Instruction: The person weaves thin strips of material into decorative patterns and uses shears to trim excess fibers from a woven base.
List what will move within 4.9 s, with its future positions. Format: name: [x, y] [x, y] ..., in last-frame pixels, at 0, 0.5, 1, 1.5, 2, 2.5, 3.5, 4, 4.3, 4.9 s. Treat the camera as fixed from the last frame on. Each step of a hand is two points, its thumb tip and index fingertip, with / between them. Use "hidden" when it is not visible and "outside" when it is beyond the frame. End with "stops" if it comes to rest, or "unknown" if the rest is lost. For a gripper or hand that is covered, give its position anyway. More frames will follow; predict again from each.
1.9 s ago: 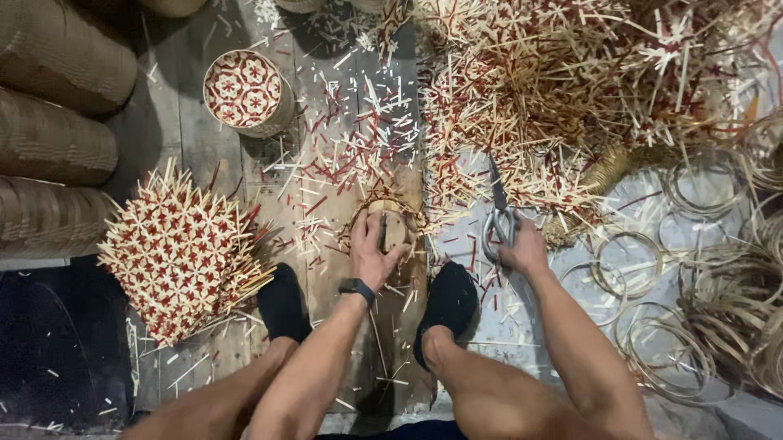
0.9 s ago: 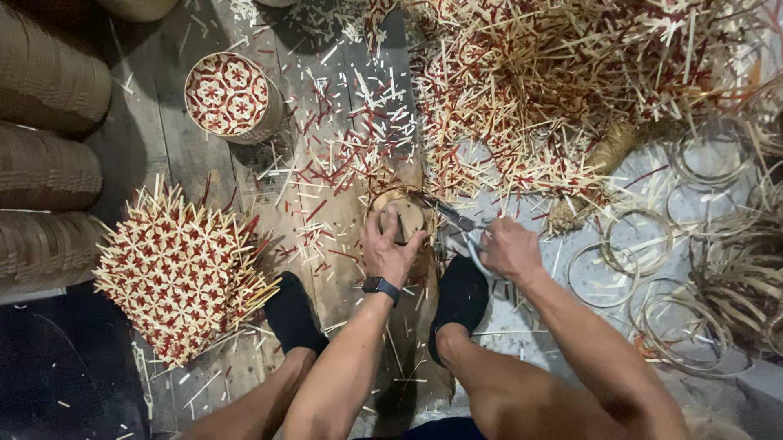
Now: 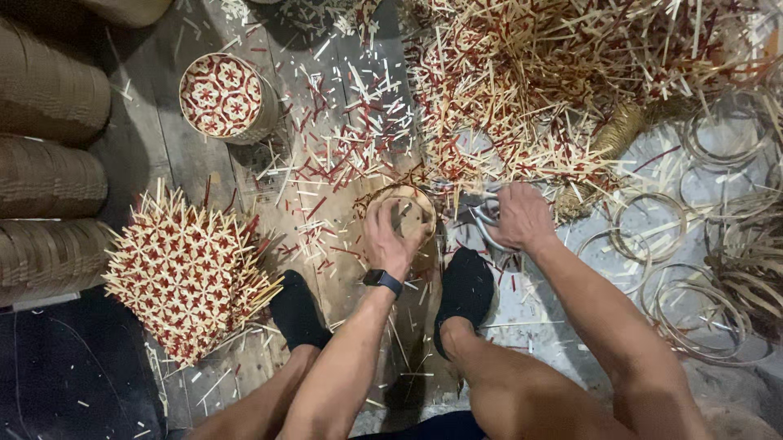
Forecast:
large metal shears: [471, 202] [456, 206] [459, 205] [465, 202] [457, 204] [456, 201] [442, 205] [503, 178] [510, 184] [510, 184]
round red and cream woven lid: [401, 216] [408, 222] [405, 221] [402, 220] [401, 218] [397, 219] [398, 225] [402, 223] [411, 233] [412, 230]
left hand: [425, 229]/[396, 201] [421, 239]/[403, 203] [413, 252]/[415, 214] [415, 247]/[400, 205] [414, 243]/[406, 206] [416, 233]/[382, 207] [412, 243]/[408, 211] [394, 204]/[369, 183] [401, 197]/[390, 201] [383, 214]/[375, 215]
right hand: [486, 217]/[509, 198] [479, 220]/[495, 199] [493, 214]/[503, 203] [484, 207]/[500, 196] [481, 213]/[495, 201] [476, 219]/[500, 203] [460, 225]/[487, 204] [505, 203]/[530, 195] [453, 219]/[463, 201] [442, 230]/[444, 232]

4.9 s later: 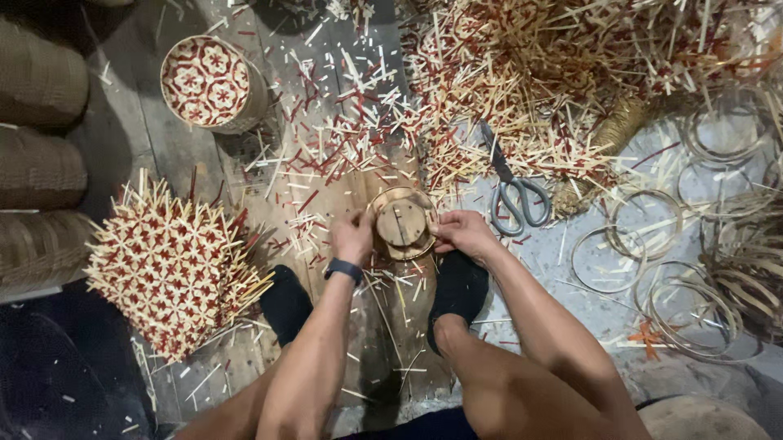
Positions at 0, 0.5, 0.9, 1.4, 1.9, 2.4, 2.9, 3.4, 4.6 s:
round wooden mold block: [401, 222] [398, 222] [396, 218] [413, 228] [415, 234] [406, 241] [463, 219] [459, 226] [477, 223]
round red and cream woven lid: [403, 225] [399, 227] [396, 221] [406, 211] [403, 220] [400, 219] [360, 229] [374, 231] [197, 70]
left hand: [372, 209]/[364, 210] [363, 226]/[363, 223] [381, 242]/[386, 239] [393, 212]/[393, 204] [391, 208]/[390, 204] [381, 209]/[387, 221] [321, 228]/[327, 235] [337, 226]/[333, 224] [221, 121]/[226, 106]
right hand: [433, 225]/[434, 226] [429, 228]/[430, 235] [424, 236]/[428, 238] [399, 245]/[430, 211] [400, 250]/[426, 215] [396, 266]/[411, 216] [452, 236]/[479, 205] [450, 242]/[476, 212] [470, 235]/[494, 207]

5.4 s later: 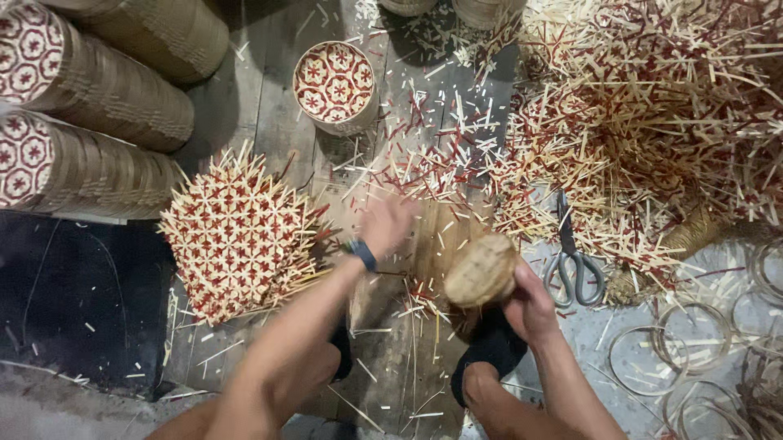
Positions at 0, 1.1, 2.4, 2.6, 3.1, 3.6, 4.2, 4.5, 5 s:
round wooden mold block: [481, 271] [435, 238] hidden hidden hidden hidden hidden hidden hidden
red and cream woven sheet: [239, 238] [211, 218] [437, 245] stops
thin bamboo ring: [694, 336] [694, 336] [694, 336] [694, 336] [717, 353] [625, 316] [587, 425] [524, 431] [484, 391]
left hand: [410, 204]/[404, 194] [222, 227]/[217, 202] [383, 248]/[365, 231] [362, 238]/[342, 218] [387, 226]/[371, 209] [598, 293]/[607, 291] [553, 301]/[560, 305] [519, 279]/[504, 346] [445, 235]/[447, 311]
right hand: [512, 274]/[496, 248] [476, 263]/[468, 266] [627, 328]/[637, 328] [664, 375]/[686, 379] [690, 374]/[694, 373] [684, 337]/[665, 312] [662, 412]/[656, 402] [524, 417]/[535, 414] [457, 362]/[473, 350]

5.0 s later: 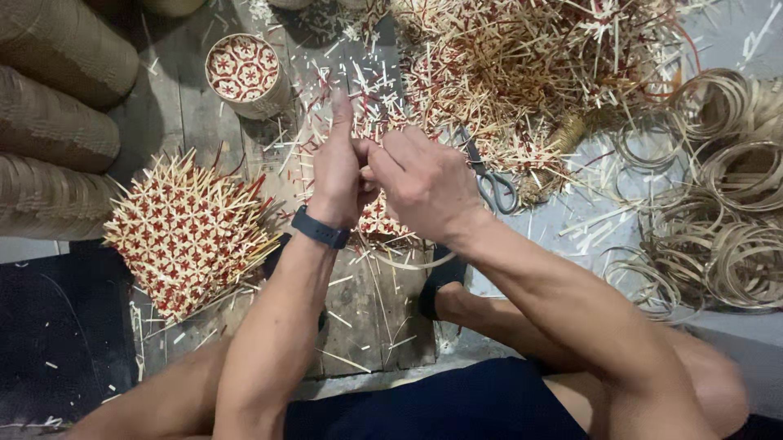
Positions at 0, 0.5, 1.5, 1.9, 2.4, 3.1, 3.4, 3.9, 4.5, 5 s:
thin bamboo ring: [407, 214] [382, 183] [376, 188] [374, 195] [375, 199] [376, 195] [377, 197] [378, 200] stops
left hand: [339, 97]/[363, 162] [330, 142]/[337, 160] [343, 175]/[340, 171] [345, 195]/[340, 196] [343, 197]/[338, 198] [342, 195]/[342, 190] [346, 197]/[339, 193] [345, 200]/[339, 195] [349, 204]/[343, 200] [377, 171]/[377, 164]
right hand: [367, 164]/[374, 153] [423, 131]/[409, 153] [408, 179]/[411, 177] [404, 188]/[411, 183] [404, 188]/[408, 186] [405, 184]/[407, 186] [403, 186]/[409, 185] [402, 188]/[407, 186] [404, 189]/[411, 188] [381, 231]/[386, 247]

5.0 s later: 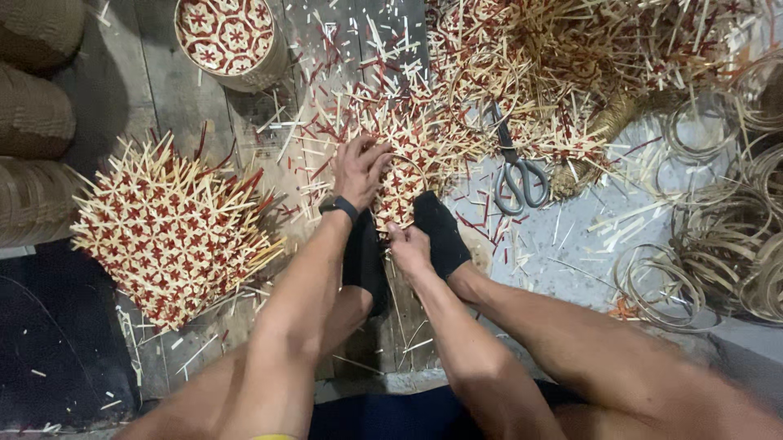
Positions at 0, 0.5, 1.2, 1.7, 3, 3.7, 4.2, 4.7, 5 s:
large metal shears: [510, 156] [510, 156] [510, 156] [510, 156] [510, 156] [510, 156] [507, 177] [454, 176] [468, 176]
round wooden mold block: hidden hidden hidden hidden [409, 217] [412, 185] [396, 179] [404, 180] [407, 182]
red and cream woven sheet: [398, 180] [398, 178] [391, 189] [382, 189] [422, 216] [414, 183] [401, 180] [407, 181] [408, 185]
thin bamboo ring: [394, 192] [393, 190] [392, 196] [384, 194] [410, 216] [412, 184] [396, 179] [404, 180] [406, 184]
left hand: [388, 158]/[388, 147] [383, 153]/[382, 142] [383, 156]/[379, 159] [356, 158]/[353, 165] [386, 244]/[384, 216] [428, 203]/[408, 165] [412, 205]/[405, 168] [418, 203]/[412, 169] [410, 209]/[418, 177]
right hand: [390, 223]/[395, 240] [389, 224]/[394, 236] [407, 165]/[415, 175] [369, 146]/[382, 152] [486, 148]/[499, 123] [556, 217]/[571, 202] [512, 211]/[518, 199] [466, 196]/[486, 179] [479, 188]/[497, 176]

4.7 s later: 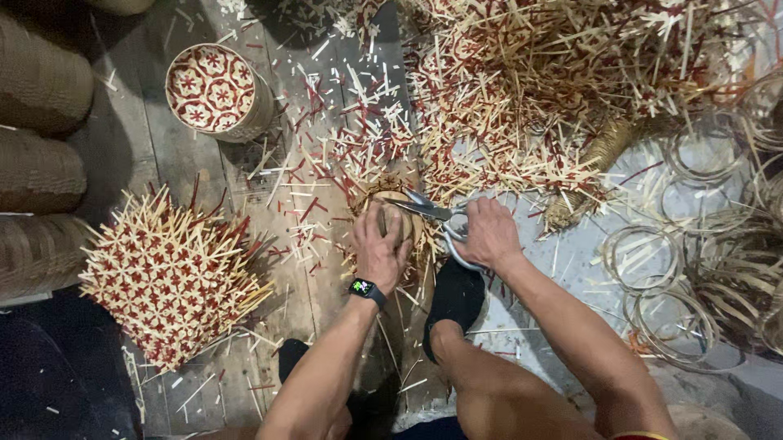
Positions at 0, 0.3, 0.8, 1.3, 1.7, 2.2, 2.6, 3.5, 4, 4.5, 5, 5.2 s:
large metal shears: [443, 215] [457, 214] [448, 209] [447, 210] [444, 214] [441, 213] [452, 214] [433, 211] [436, 211] [518, 216] [508, 186] [508, 186]
round wooden mold block: [391, 224] [394, 226] [396, 231] [387, 231] [384, 227] [392, 230] [392, 231] [390, 235] [396, 236] [392, 240] [404, 247] [404, 247]
red and cream woven sheet: [394, 224] [395, 228] [394, 234] [382, 223] [384, 223] [392, 229] [394, 229] [390, 235] [396, 236] [392, 240] [404, 247] [403, 247]
thin bamboo ring: [391, 224] [394, 227] [395, 231] [385, 231] [384, 228] [392, 231] [391, 231] [390, 235] [396, 236] [392, 240] [404, 247] [403, 247]
left hand: [406, 245]/[398, 213] [399, 252]/[404, 221] [390, 255]/[409, 228] [401, 242]/[374, 211] [403, 243]/[388, 217] [398, 254]/[402, 226] [406, 249]/[380, 212] [407, 254]/[398, 220] [408, 262]/[399, 218] [384, 226]/[369, 205] [394, 210]/[388, 207] [394, 210]/[387, 207]
right hand: [456, 235]/[476, 216] [469, 226]/[487, 213] [468, 220]/[486, 207] [457, 224]/[479, 207] [461, 222]/[481, 209] [463, 229]/[476, 206] [469, 227]/[481, 206] [470, 228]/[479, 221] [468, 225]/[474, 216] [517, 202]/[528, 207] [426, 229]/[430, 229] [425, 230]/[429, 231]

